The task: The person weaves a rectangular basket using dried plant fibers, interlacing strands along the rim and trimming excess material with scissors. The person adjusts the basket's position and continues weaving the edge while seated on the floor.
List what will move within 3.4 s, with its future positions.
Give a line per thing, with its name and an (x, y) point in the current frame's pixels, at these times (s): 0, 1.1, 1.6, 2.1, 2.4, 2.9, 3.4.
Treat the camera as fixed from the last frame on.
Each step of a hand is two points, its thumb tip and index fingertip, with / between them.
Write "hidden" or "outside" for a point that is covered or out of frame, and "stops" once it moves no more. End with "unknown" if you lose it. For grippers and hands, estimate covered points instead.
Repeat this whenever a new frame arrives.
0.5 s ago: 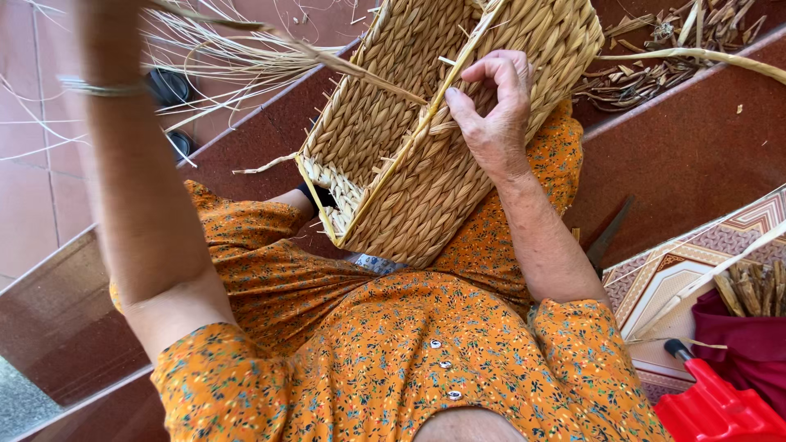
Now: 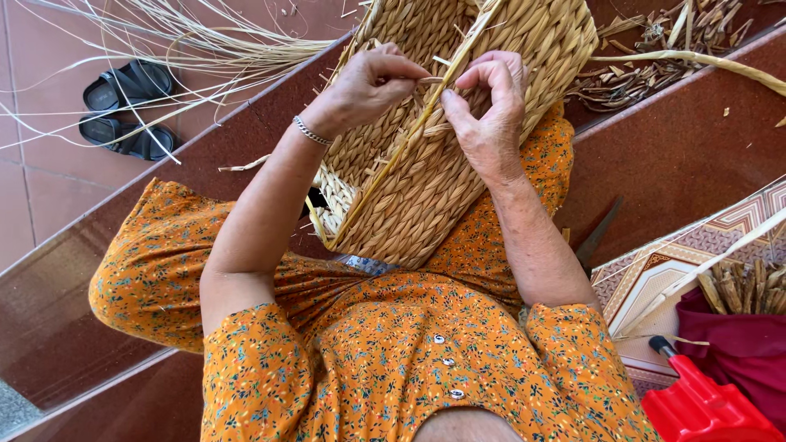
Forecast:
rectangular woven basket: (448, 123) (432, 124) (423, 123) (420, 114) (417, 113) (419, 120) (432, 119)
long dried fiber weaving strand: (429, 81) (431, 90) (442, 100) (614, 198) (619, 141) (592, 23) (365, 51)
left hand: (416, 89)/(427, 81) (422, 87)/(427, 86) (425, 108)/(383, 40) (423, 87)/(399, 77) (425, 90)/(401, 85) (423, 60)/(416, 63) (311, 8)/(322, 16)
right hand: (445, 94)/(465, 87) (432, 99)/(441, 84) (552, 109)/(543, 126) (760, 227)/(740, 240) (752, 213)/(739, 222) (729, 147)/(730, 143) (426, 123)/(432, 89)

